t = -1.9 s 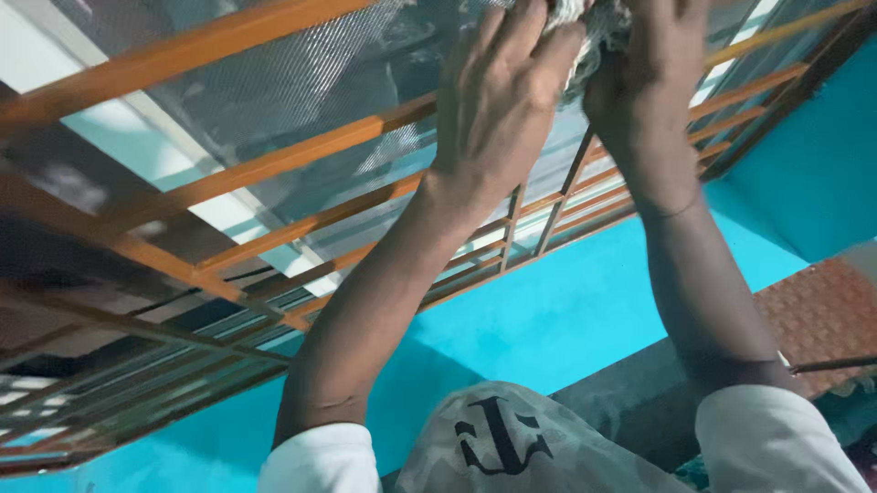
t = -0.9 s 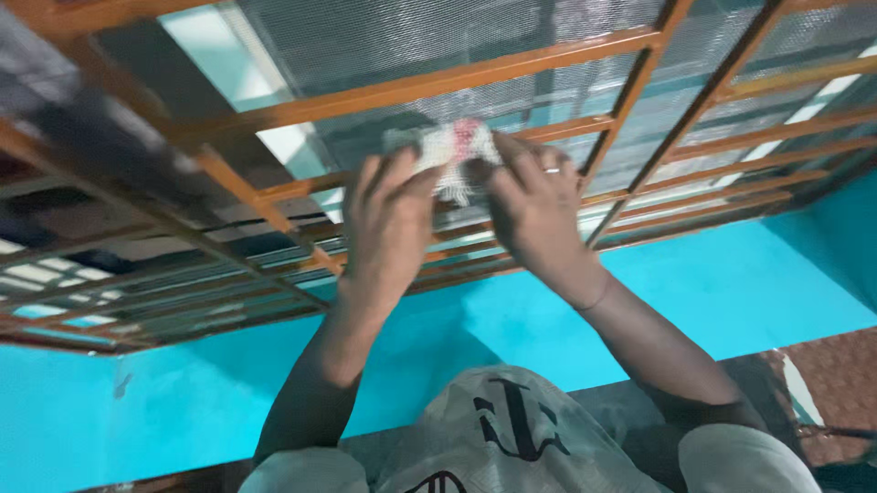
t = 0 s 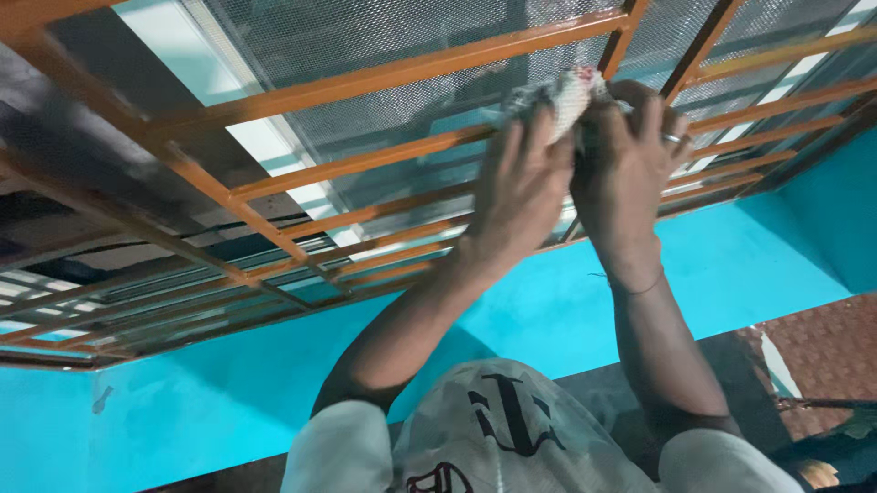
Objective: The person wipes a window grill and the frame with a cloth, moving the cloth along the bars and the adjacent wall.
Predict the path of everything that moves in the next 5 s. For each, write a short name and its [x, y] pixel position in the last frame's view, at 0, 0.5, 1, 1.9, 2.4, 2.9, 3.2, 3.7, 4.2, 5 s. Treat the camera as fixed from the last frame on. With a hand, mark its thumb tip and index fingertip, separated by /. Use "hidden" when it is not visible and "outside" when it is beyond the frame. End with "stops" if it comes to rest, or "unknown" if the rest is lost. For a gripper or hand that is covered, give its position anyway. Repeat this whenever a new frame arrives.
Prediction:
white and pink knitted cloth: [565, 101] [371, 149] [195, 212] [543, 151] [362, 189] [436, 181] [529, 159] [349, 219] [305, 257] [552, 188]
left hand: [553, 165]/[554, 129] [375, 205]/[370, 169] [232, 244]/[191, 217] [529, 202]/[538, 165] [357, 238]/[360, 200] [426, 228]/[434, 193] [517, 201]/[527, 165] [336, 261]/[337, 236] [304, 288]/[302, 266] [535, 234]/[545, 189]
right hand: [583, 137]/[583, 112] [412, 182]/[396, 161] [226, 243]/[193, 217] [556, 187]/[549, 152] [395, 226]/[373, 193] [470, 215]/[447, 184] [554, 190]/[537, 159] [391, 254]/[354, 221] [340, 272]/[311, 248] [558, 209]/[561, 175]

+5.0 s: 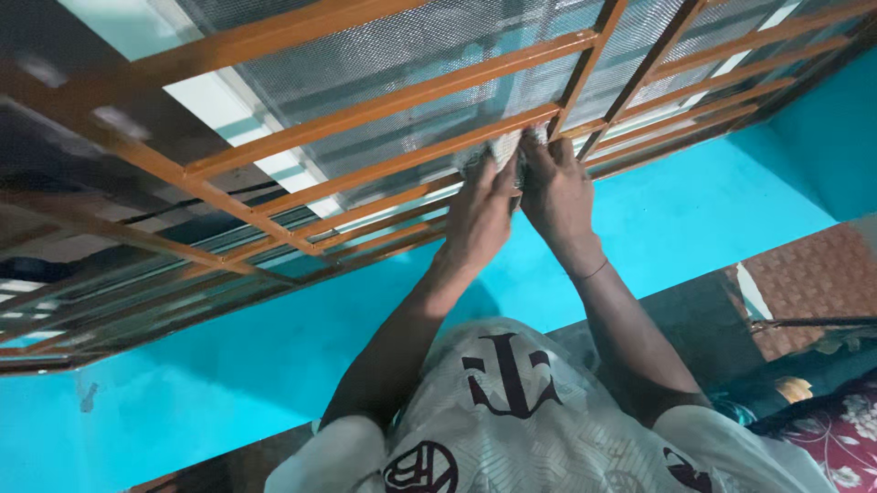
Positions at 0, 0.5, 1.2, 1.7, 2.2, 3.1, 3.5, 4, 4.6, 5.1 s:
white and pink knitted cloth: [518, 144] [589, 111] [529, 156] [312, 253] [323, 249] [482, 186] [374, 224] [499, 175] [418, 209] [457, 186]
left hand: [507, 195]/[511, 146] [570, 176]/[585, 140] [530, 193]/[534, 179] [341, 276]/[317, 260] [350, 268]/[341, 247] [498, 245]/[488, 204] [409, 260]/[377, 227] [516, 244]/[494, 189] [453, 254]/[426, 218] [476, 238]/[458, 197]
right hand: [527, 165]/[525, 129] [601, 145]/[605, 117] [560, 187]/[552, 165] [354, 271]/[329, 246] [362, 264]/[345, 243] [510, 215]/[504, 186] [414, 245]/[397, 217] [524, 204]/[514, 179] [452, 231]/[441, 201] [486, 217]/[474, 186]

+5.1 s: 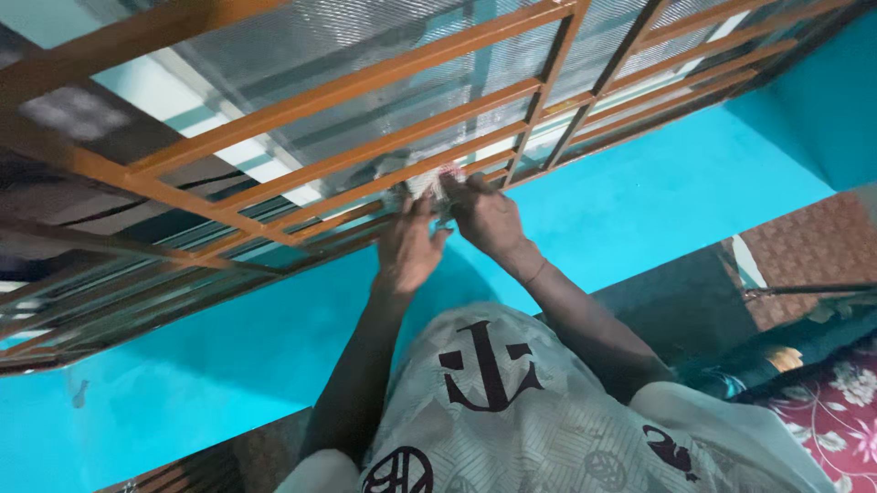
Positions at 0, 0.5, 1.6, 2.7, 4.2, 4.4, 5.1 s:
white and pink knitted cloth: [428, 178] [519, 147] [279, 248] [298, 257] [472, 185] [486, 180] [379, 223]
left hand: [448, 231]/[429, 189] [521, 213]/[519, 162] [310, 274]/[286, 256] [304, 274]/[299, 265] [463, 227]/[469, 191] [479, 222]/[486, 182] [393, 236]/[373, 213]
right hand: [458, 209]/[445, 178] [526, 168]/[535, 149] [322, 266]/[301, 251] [326, 273]/[310, 262] [492, 204]/[479, 179] [500, 201]/[492, 184] [410, 233]/[385, 213]

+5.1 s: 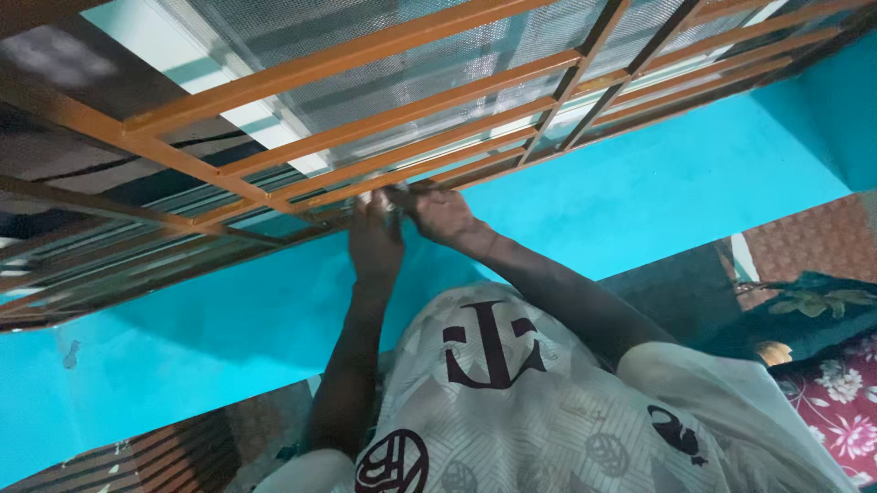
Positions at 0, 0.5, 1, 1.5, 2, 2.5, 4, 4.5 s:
white and pink knitted cloth: [382, 199] [517, 154] [526, 152] [495, 170] [443, 189] [363, 216] [455, 192] [437, 192]
left hand: [397, 213]/[377, 189] [536, 214]/[529, 153] [526, 203]/[530, 169] [492, 221]/[490, 197] [436, 211]/[436, 200] [384, 245]/[365, 236] [459, 240]/[461, 216] [426, 231]/[419, 217]
right hand: [414, 211]/[389, 189] [535, 168]/[534, 153] [538, 158]/[536, 142] [513, 192]/[510, 177] [449, 208]/[438, 198] [392, 233]/[364, 215] [490, 205]/[475, 197] [459, 211]/[449, 204]

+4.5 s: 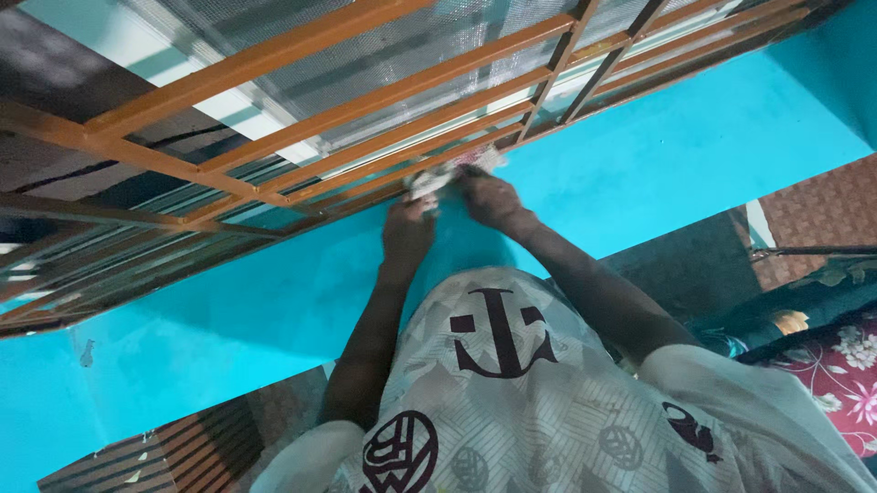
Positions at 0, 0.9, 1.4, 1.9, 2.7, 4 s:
white and pink knitted cloth: [447, 174] [487, 157] [488, 159] [528, 125] [521, 18] [460, 113]
left hand: [436, 213]/[429, 200] [491, 205]/[478, 181] [494, 209]/[493, 180] [520, 179]/[521, 136] [526, 100]/[516, 70] [485, 160]/[469, 123]
right hand: [468, 193]/[458, 186] [514, 176]/[507, 164] [526, 185]/[521, 169] [544, 148]/[553, 116] [521, 40]/[517, 5] [473, 131]/[470, 111]

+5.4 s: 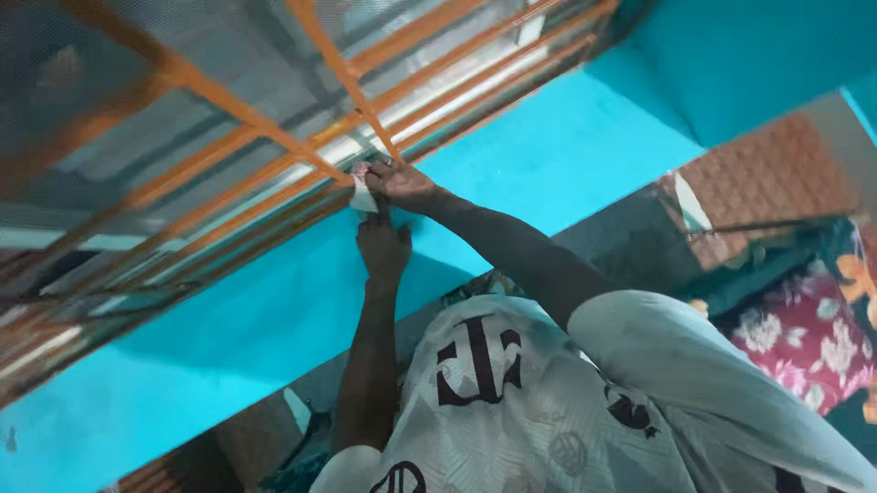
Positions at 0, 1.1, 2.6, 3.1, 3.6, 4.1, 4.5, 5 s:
white and pink knitted cloth: [363, 186] [387, 251] outside outside outside outside outside outside
left hand: [410, 232]/[378, 196] [383, 271]/[376, 251] outside outside outside outside outside outside
right hand: [381, 195]/[366, 180] [409, 253]/[410, 245] outside outside outside outside outside outside

